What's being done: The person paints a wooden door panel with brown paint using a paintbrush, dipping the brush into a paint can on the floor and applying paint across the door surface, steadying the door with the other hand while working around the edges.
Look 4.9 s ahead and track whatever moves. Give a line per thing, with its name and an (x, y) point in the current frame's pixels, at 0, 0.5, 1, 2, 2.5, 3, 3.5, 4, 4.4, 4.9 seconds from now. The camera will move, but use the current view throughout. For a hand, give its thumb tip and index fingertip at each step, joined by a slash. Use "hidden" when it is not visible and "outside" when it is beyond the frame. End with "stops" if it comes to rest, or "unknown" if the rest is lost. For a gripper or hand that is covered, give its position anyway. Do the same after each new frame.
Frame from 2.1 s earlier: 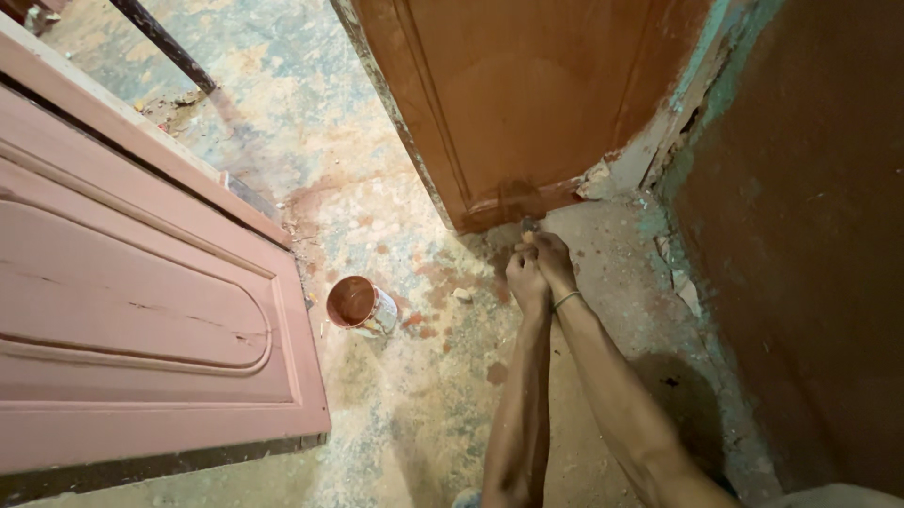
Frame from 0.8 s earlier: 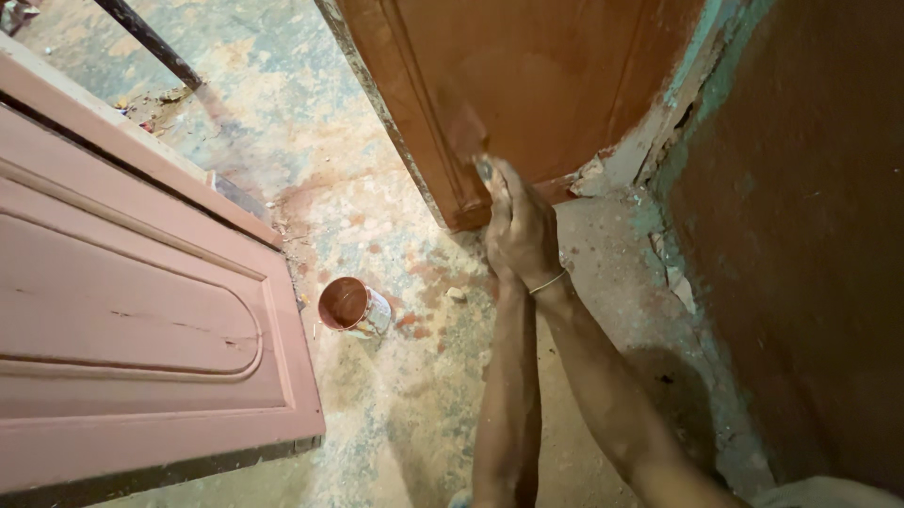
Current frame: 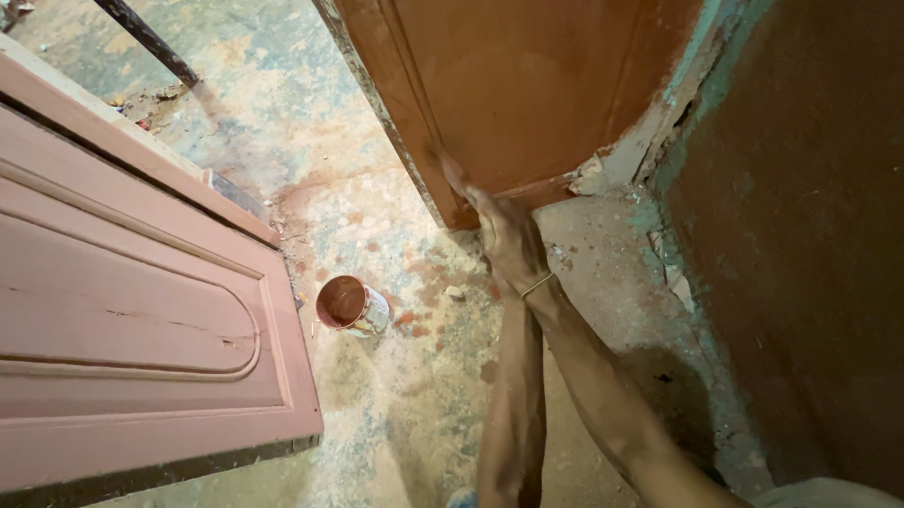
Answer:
wide paintbrush: (462, 186) (448, 187) (460, 150) (468, 172) (476, 176) (473, 207) (536, 226) (489, 243) (561, 216) (520, 223)
right hand: (481, 211)/(472, 186) (472, 211)/(458, 183) (480, 199)/(475, 167) (484, 207)/(479, 181) (491, 209)/(485, 180) (496, 244)/(487, 208) (527, 238)/(543, 216) (490, 249)/(488, 232) (550, 228)/(561, 215) (520, 234)/(521, 216)

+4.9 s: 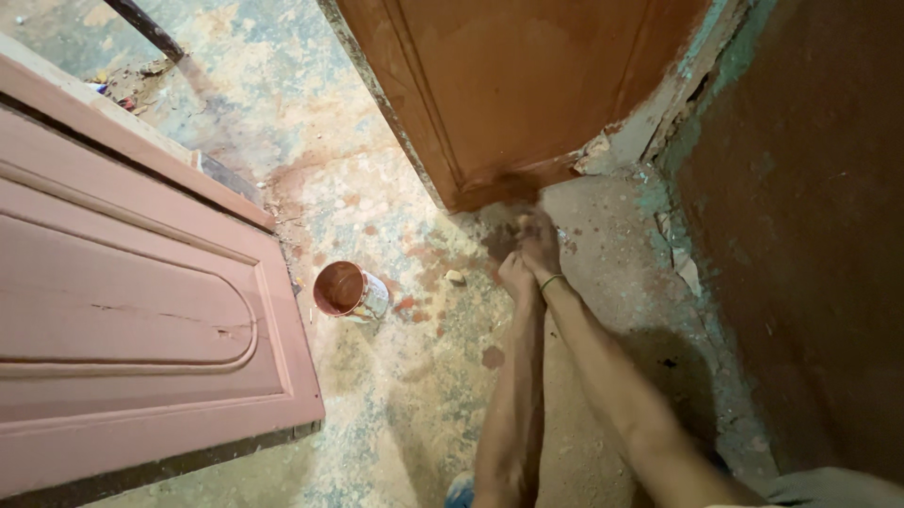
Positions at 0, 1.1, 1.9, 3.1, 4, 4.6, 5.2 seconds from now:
wide paintbrush: (523, 205) (477, 185) (484, 176) (494, 119) (506, 114) (618, 121) (441, 124)
left hand: (520, 235)/(529, 235) (518, 248)/(530, 240) (530, 257)/(538, 249) (523, 210)/(530, 198) (517, 215)/(523, 203) (558, 193)/(561, 201) (498, 207)/(510, 225)
right hand: (522, 216)/(523, 197) (493, 224)/(495, 195) (504, 215)/(502, 186) (503, 175)/(509, 140) (504, 171)/(516, 125) (579, 158)/(626, 123) (485, 173)/(479, 134)

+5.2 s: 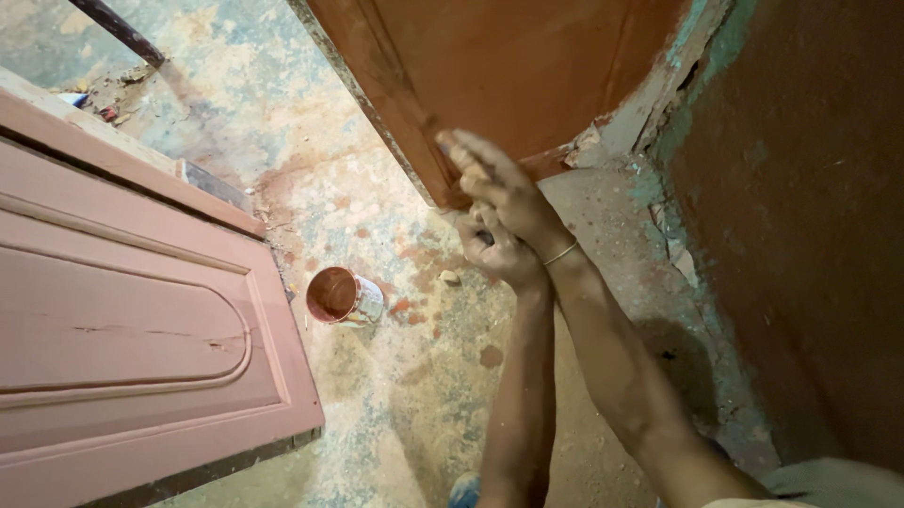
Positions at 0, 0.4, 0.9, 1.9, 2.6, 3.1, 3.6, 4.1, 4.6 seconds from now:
wide paintbrush: (428, 124) (616, 68) (475, 77) (593, 128) (547, 136) (496, 168) (573, 164) (488, 202) (524, 179)
left hand: (489, 207)/(502, 224) (557, 165)/(559, 176) (500, 187)/(510, 203) (536, 204)/(540, 213) (525, 214)/(529, 224) (515, 234)/(525, 249) (530, 226)/(536, 223) (514, 243)/(522, 256) (532, 233)/(533, 233)
right hand: (475, 173)/(467, 133) (575, 105)/(625, 55) (496, 147)/(499, 97) (563, 164)/(589, 140) (545, 179)/(557, 156) (507, 206)/(508, 174) (566, 185)/(581, 172) (499, 224)/(486, 200) (525, 212)/(532, 191)

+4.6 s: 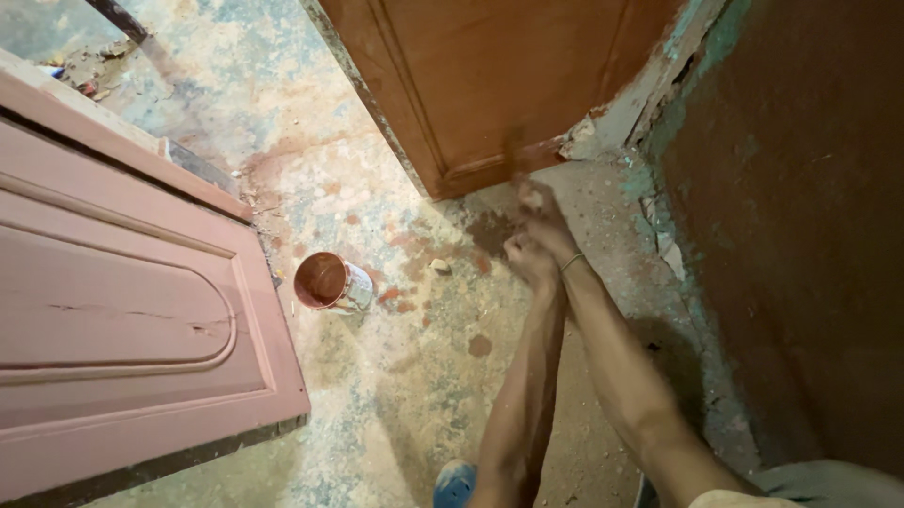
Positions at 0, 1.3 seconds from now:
wide paintbrush: (517, 169) (483, 191)
left hand: (523, 224)/(524, 224) (501, 221)/(508, 199)
right hand: (516, 203)/(524, 182) (490, 208)/(481, 194)

